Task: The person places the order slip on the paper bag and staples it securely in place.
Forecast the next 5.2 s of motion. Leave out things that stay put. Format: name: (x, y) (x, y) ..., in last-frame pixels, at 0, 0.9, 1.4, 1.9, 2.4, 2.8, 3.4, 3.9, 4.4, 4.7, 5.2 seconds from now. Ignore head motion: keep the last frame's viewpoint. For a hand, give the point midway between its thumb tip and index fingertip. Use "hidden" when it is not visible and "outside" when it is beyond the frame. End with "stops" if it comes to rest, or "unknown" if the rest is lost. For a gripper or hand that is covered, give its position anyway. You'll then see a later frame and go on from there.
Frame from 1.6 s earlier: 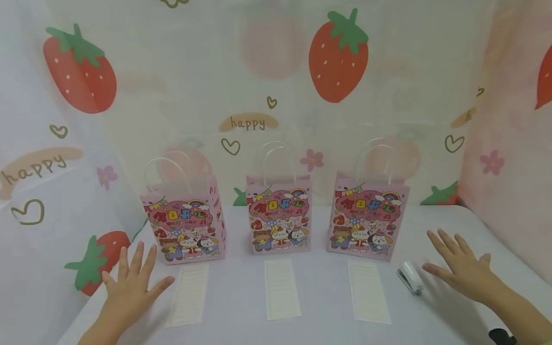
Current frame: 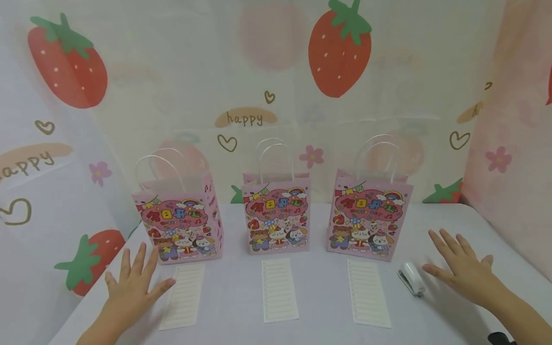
white lined order slip: (368, 293) (368, 293) (368, 293) (368, 293) (368, 293) (368, 293) (368, 293) (367, 292) (367, 292) (368, 293) (367, 282)
left hand: (171, 255) (239, 263) (277, 271) (299, 275) (317, 280) (333, 276) (343, 279) (343, 282) (342, 277) (347, 278) (346, 270)
right hand: (412, 240) (399, 245) (382, 259) (373, 264) (370, 271) (367, 275) (364, 276) (364, 277) (363, 280) (362, 280) (372, 251)

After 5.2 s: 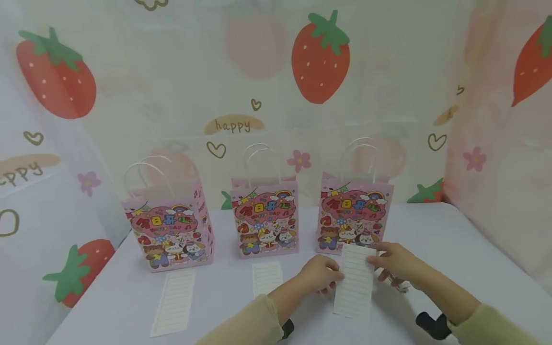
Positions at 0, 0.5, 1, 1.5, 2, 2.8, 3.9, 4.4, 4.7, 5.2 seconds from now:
white lined order slip: (354, 280) (353, 270) (356, 260) (355, 248) (356, 235) (356, 218) (354, 210) stops
left hand: (335, 269) (333, 264) (335, 254) (333, 241) (329, 221) (335, 176) (340, 185) stops
right hand: (359, 250) (359, 243) (360, 231) (360, 219) (360, 209) (360, 192) (363, 184) (363, 185) (377, 183) (394, 231)

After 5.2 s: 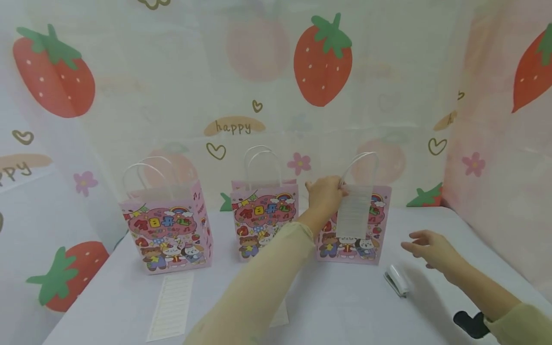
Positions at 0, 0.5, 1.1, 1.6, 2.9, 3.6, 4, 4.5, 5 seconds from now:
small white stapler: (397, 281) (397, 280) (395, 280) (405, 245) (403, 204) (379, 190) (360, 188) (358, 187) (358, 184)
right hand: (394, 234) (387, 270) (384, 273) (391, 244) (391, 195) (363, 188) (348, 188) stops

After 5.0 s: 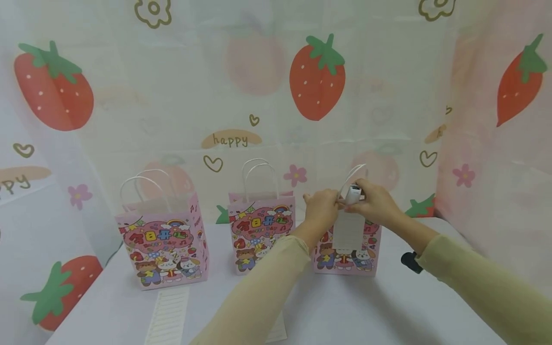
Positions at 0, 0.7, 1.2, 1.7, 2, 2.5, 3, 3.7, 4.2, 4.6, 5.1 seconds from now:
small white stapler: (354, 195) (397, 196) (411, 215) (414, 231) (416, 244) (415, 252) (411, 259) (405, 271) (401, 280) (399, 286) (399, 286)
left hand: (334, 202) (331, 192) (320, 200) (297, 210) (287, 215) (277, 221) (269, 235) (258, 250) (252, 264) (249, 276) (247, 282)
right hand: (340, 197) (377, 193) (386, 209) (392, 221) (394, 230) (398, 238) (395, 244) (394, 254) (387, 264) (384, 270) (385, 268)

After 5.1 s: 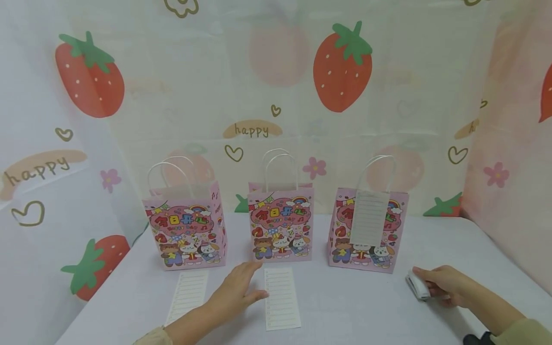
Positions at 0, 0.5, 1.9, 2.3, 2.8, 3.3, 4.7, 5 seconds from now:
right hand: (404, 267) (405, 267) (412, 255) (400, 256) (379, 260) (359, 267) (309, 276) (299, 279)

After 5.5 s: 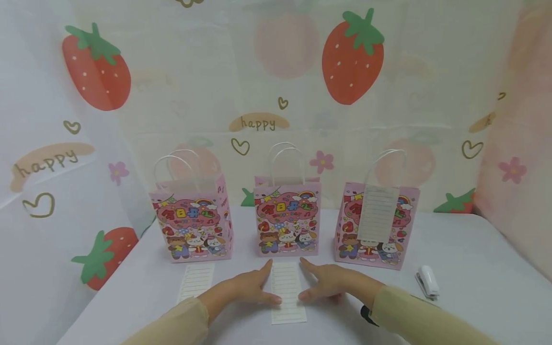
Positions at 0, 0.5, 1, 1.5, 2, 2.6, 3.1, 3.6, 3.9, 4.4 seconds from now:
white lined order slip: (287, 292) (289, 292) (290, 292) (291, 290) (289, 284) (294, 277) (296, 268) (294, 261) (293, 249) (292, 244)
left hand: (272, 273) (272, 274) (276, 267) (274, 269) (274, 261) (278, 255) (280, 247) (276, 237) (274, 227) (269, 215)
right hand: (295, 272) (292, 274) (292, 274) (294, 271) (303, 256) (302, 242) (303, 236) (302, 230) (301, 223) (300, 218)

